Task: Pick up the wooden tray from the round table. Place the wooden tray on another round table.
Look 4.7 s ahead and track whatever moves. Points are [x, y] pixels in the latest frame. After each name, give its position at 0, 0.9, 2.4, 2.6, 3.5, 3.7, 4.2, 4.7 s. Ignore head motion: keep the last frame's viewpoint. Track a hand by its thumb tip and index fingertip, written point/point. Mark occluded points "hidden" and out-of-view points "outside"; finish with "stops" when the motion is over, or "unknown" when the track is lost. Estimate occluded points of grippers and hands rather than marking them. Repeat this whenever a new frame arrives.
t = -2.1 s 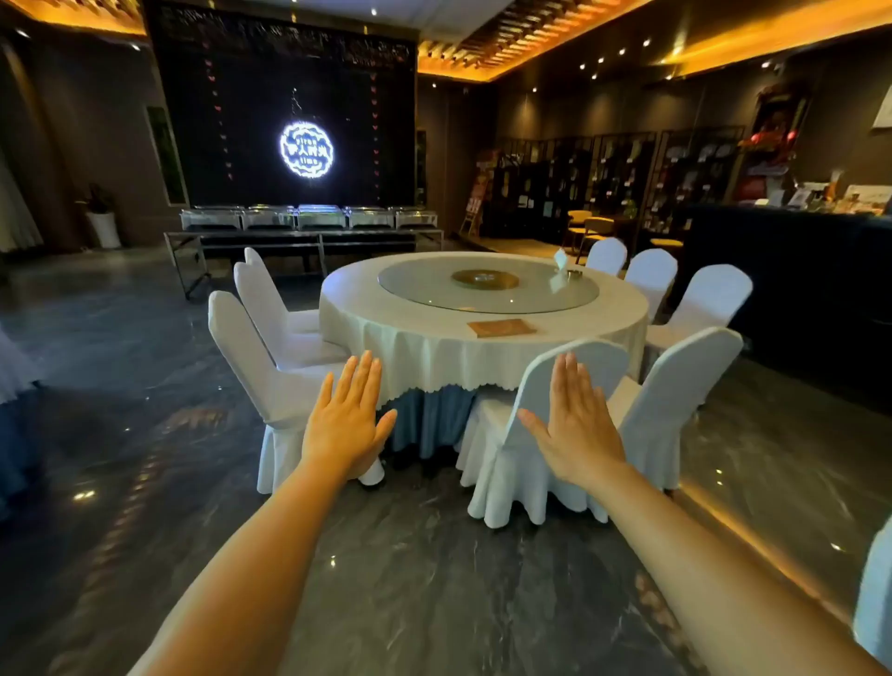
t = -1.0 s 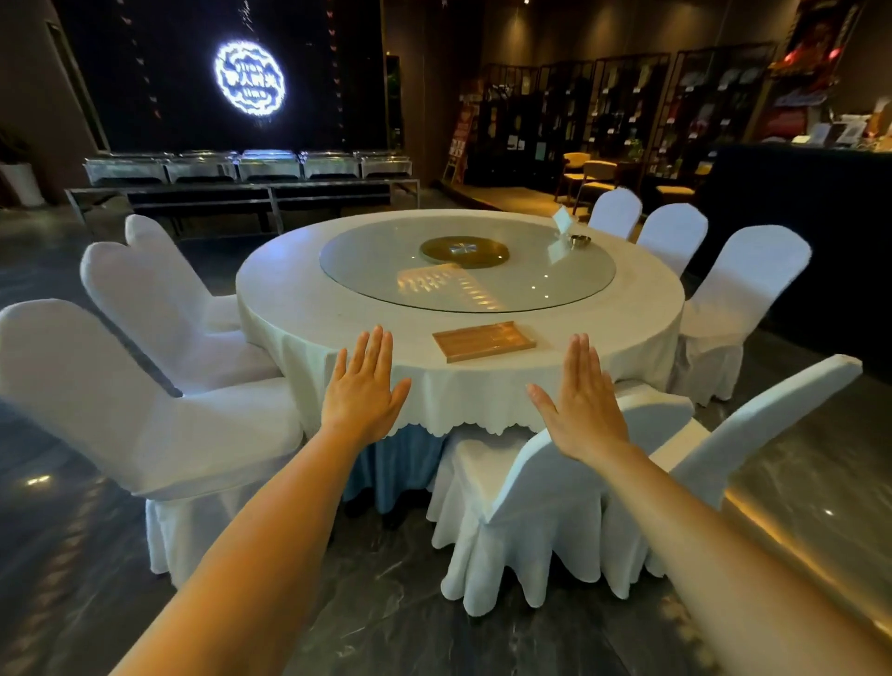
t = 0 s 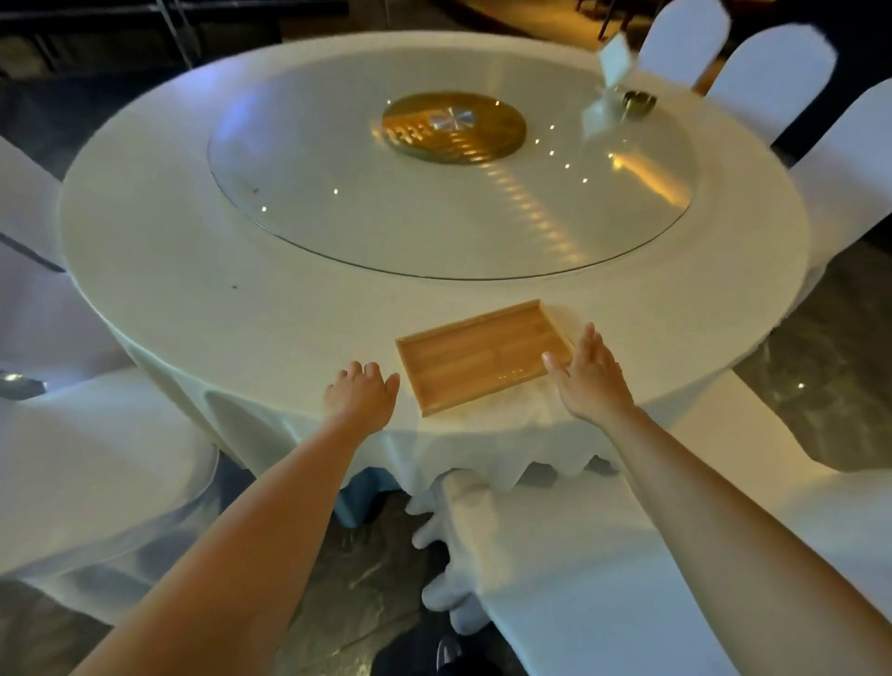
rectangular wooden tray: [484, 357] [484, 353] outside outside outside outside outside outside
left hand: [393, 371]/[369, 369] [416, 364]/[394, 376] outside unknown
right hand: [544, 353]/[590, 323] [548, 339]/[578, 341] outside outside outside outside outside outside

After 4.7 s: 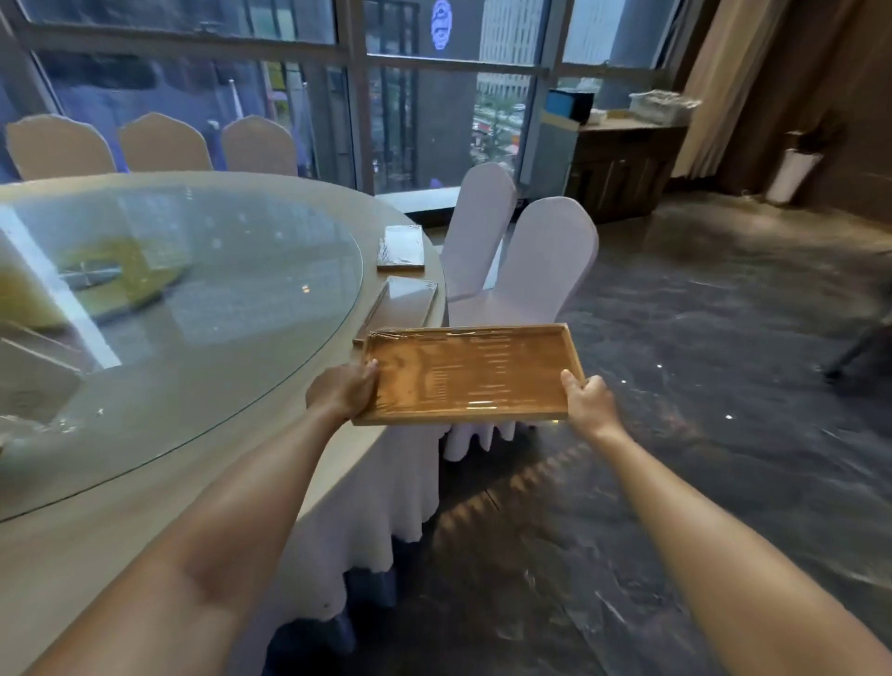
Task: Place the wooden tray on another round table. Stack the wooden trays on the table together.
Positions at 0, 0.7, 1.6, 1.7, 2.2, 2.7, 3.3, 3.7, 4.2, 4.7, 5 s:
rectangular wooden tray: [467, 374] [423, 263] [403, 295] [403, 298] [402, 302] [402, 302] [409, 300] stops
plastic-wrapped wooden tray: [401, 247] [401, 247] [401, 247] [401, 247] [401, 247] [401, 247] [401, 247] [402, 248] [401, 249] [390, 244] [383, 266]
left hand: [372, 358]/[360, 383] [364, 274]/[356, 301] [370, 333]/[394, 345] [371, 334]/[392, 353] [370, 335]/[394, 354] [371, 332]/[394, 356] [389, 252]/[385, 271] [396, 260]/[398, 281] [390, 259]/[388, 279] [372, 253]/[372, 276] [365, 282]/[363, 306]
right hand: [567, 369]/[575, 388] [474, 239]/[479, 251] [414, 273]/[417, 283] [413, 275]/[415, 284] [415, 281]/[414, 288] [412, 280]/[412, 289] [408, 222]/[405, 226] [410, 226]/[410, 231] [417, 229]/[417, 236] [410, 231]/[414, 237] [405, 248]/[407, 251]

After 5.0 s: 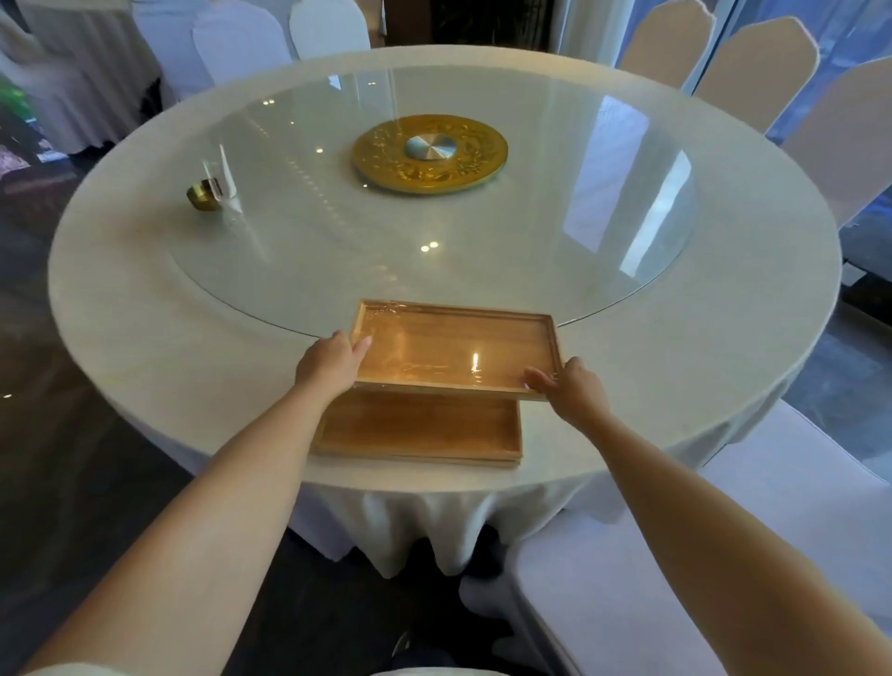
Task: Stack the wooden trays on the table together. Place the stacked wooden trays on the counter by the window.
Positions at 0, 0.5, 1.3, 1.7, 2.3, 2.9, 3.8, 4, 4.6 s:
rectangular wooden tray: [418, 424] [418, 424] [413, 453] [414, 452] [471, 452] outside hidden hidden hidden
rectangular wooden tray: [418, 461] [418, 461] [420, 463] [422, 461] [473, 459] outside hidden hidden hidden
plastic-wrapped wooden tray: [454, 348] [421, 392] [419, 402] [421, 402] [489, 397] outside hidden hidden hidden
left hand: [364, 332]/[342, 351] [335, 378]/[316, 392] [333, 389]/[319, 405] [340, 386]/[329, 420] [409, 355]/[385, 391] outside unknown
right hand: [528, 367]/[562, 378] [488, 405]/[529, 410] [491, 407]/[516, 424] [496, 401]/[501, 424] [581, 430]/[574, 446] outside unknown

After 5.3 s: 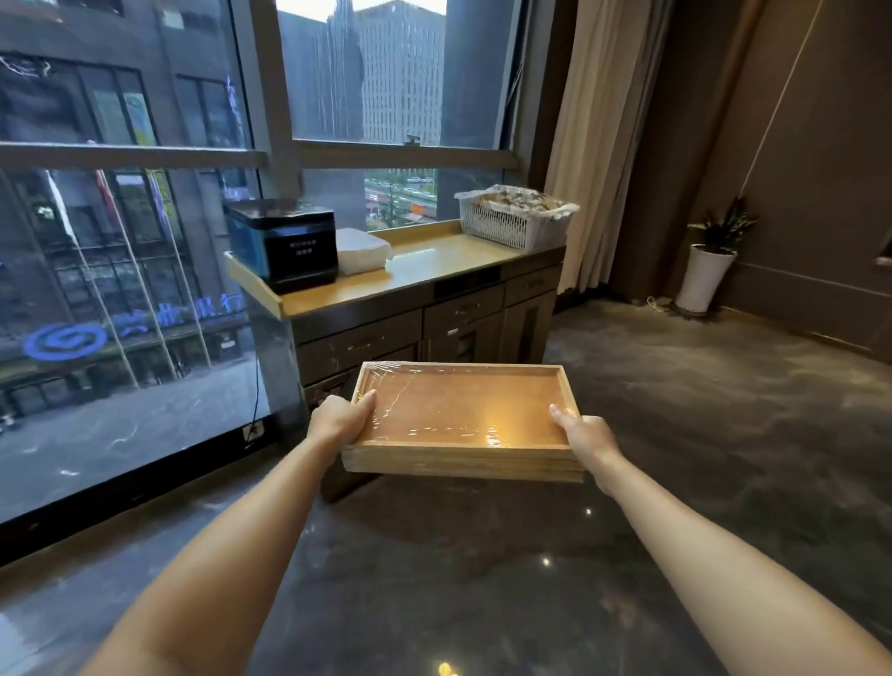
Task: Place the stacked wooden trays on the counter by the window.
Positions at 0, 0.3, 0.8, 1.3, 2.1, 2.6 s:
rectangular wooden tray: [463, 461] [479, 364] [478, 284] [458, 258] [427, 246] [420, 248]
rectangular wooden tray: [463, 473] [479, 370] [478, 288] [458, 261] [429, 247] [422, 249]
plastic-wrapped wooden tray: [464, 406] [478, 326] [474, 262] [453, 241] [419, 234] [413, 237]
left hand: [377, 390]/[359, 419] [417, 315]/[406, 340] [434, 257]/[426, 278] [423, 240]/[416, 253] [397, 235]/[394, 248] [390, 237]/[386, 250]
right hand: [553, 403]/[557, 424] [540, 321]/[541, 340] [511, 254]/[512, 268] [481, 233]/[484, 244] [440, 226]/[442, 235] [433, 230]/[435, 239]

